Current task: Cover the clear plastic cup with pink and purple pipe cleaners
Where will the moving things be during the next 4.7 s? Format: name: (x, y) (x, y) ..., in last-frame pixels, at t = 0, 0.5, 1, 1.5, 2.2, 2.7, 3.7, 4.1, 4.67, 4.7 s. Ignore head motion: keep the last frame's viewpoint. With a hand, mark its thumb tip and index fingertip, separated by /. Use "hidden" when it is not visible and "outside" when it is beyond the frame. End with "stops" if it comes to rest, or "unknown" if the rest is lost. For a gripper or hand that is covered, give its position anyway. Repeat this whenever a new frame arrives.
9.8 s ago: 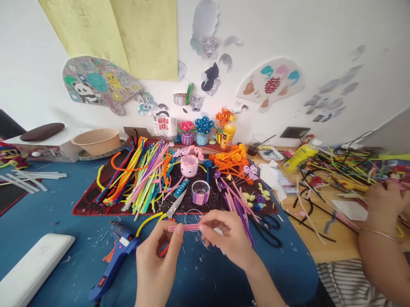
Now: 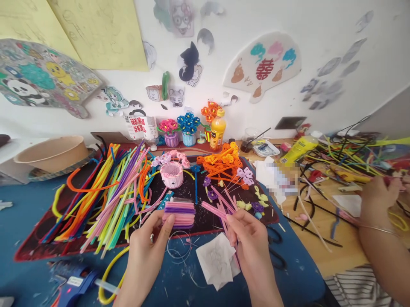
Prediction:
short pink pipe cleaner strip: (214, 210) (217, 213) (213, 218) (215, 219) (219, 239) (214, 288) (216, 252) (205, 252) (191, 247) (191, 248)
clear plastic cup with pink and purple pipe cleaners: (179, 212) (183, 212) (180, 206) (175, 215) (173, 269) (162, 254) (158, 245) (155, 243) (163, 240) (164, 240)
left hand: (174, 217)/(172, 227) (181, 218)/(182, 210) (168, 218)/(170, 213) (157, 224)/(165, 221) (160, 256)/(165, 261) (145, 258)/(152, 246) (126, 275)/(140, 289) (125, 278)/(147, 280) (136, 281)/(158, 263) (137, 283)/(159, 263)
right hand: (227, 214)/(232, 233) (229, 218)/(233, 235) (230, 227)/(229, 243) (230, 237)/(228, 248) (235, 254)/(239, 269) (253, 302)/outside (241, 280)/(244, 305) (223, 278)/outside (204, 267)/(202, 299) (202, 268)/(201, 299)

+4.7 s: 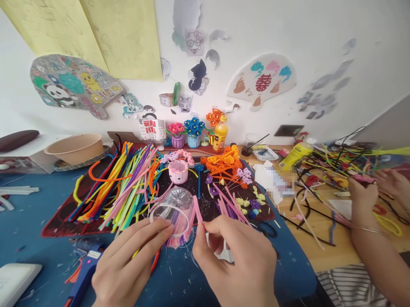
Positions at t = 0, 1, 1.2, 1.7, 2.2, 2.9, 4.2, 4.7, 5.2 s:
short pink pipe cleaner strip: (198, 212) (196, 235) (198, 239) (197, 235) (196, 225) (195, 217) (205, 206) (203, 208) (203, 209)
clear plastic cup with pink and purple pipe cleaners: (174, 217) (179, 247) (181, 251) (181, 243) (181, 233) (180, 225) (190, 212) stops
left hand: (152, 246)/(170, 231) (166, 241)/(169, 233) (170, 239)/(172, 239) (172, 231)/(174, 228) (175, 221)/(170, 225) (174, 212)/(174, 215) (186, 197)/(179, 208) (183, 199)/(177, 208) (186, 205)/(180, 203)
right hand: (206, 224)/(205, 245) (204, 266)/(189, 202) (193, 279)/(181, 205) (192, 276)/(181, 211) (190, 262)/(180, 203) (194, 216)/(183, 183) (197, 202)/(198, 197) (195, 202)/(198, 200) (193, 200)/(201, 202)

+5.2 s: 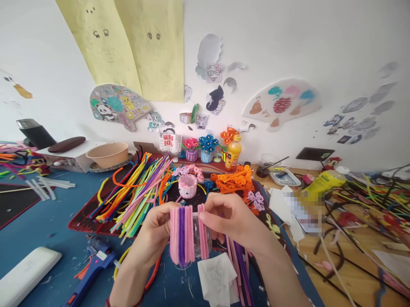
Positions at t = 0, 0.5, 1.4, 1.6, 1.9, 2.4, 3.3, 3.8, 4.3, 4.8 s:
short pink pipe cleaner strip: (203, 232) (204, 222) (202, 219) (200, 220) (201, 217) (199, 217) (200, 215) (202, 212) (202, 215) (203, 216)
clear plastic cup with pink and purple pipe cleaners: (189, 235) (192, 223) (190, 218) (190, 220) (193, 217) (194, 213) (193, 212) (192, 213) stops
left hand: (187, 225)/(183, 221) (184, 214)/(185, 208) (189, 208)/(187, 200) (186, 209)/(185, 200) (178, 196)/(184, 190) (198, 206)/(189, 186) (199, 204)/(188, 185) (201, 217)/(188, 188) (203, 220)/(190, 189) (202, 222)/(187, 191)
right hand: (193, 222)/(203, 225) (201, 195)/(208, 216) (197, 227)/(201, 212) (198, 209)/(202, 215) (201, 208)/(202, 211) (201, 210)/(201, 214) (200, 215)/(202, 209) (201, 221)/(204, 209) (203, 222)/(204, 210) (195, 211)/(203, 210)

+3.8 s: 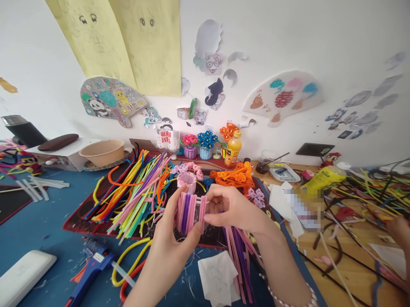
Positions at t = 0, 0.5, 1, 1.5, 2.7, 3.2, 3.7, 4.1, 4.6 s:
short pink pipe cleaner strip: (202, 213) (202, 216) (203, 217) (202, 215) (203, 215) (205, 221) (209, 227) (211, 228) (213, 232)
clear plastic cup with pink and purple pipe cleaners: (191, 214) (192, 216) (191, 217) (190, 217) (190, 218) (192, 224) (194, 227) (196, 228) (198, 230)
left hand: (201, 218)/(187, 188) (203, 222)/(189, 189) (202, 224)/(186, 190) (198, 226)/(179, 190) (200, 230)/(179, 192) (203, 239)/(181, 199) (203, 238)/(184, 200) (200, 236)/(184, 200) (205, 238)/(190, 202)
right hand: (201, 223)/(204, 209) (203, 224)/(204, 211) (195, 213)/(203, 211) (196, 228)/(205, 209) (200, 228)/(200, 207) (195, 222)/(194, 199) (203, 206)/(204, 205) (207, 206)/(209, 206) (210, 209)/(212, 209)

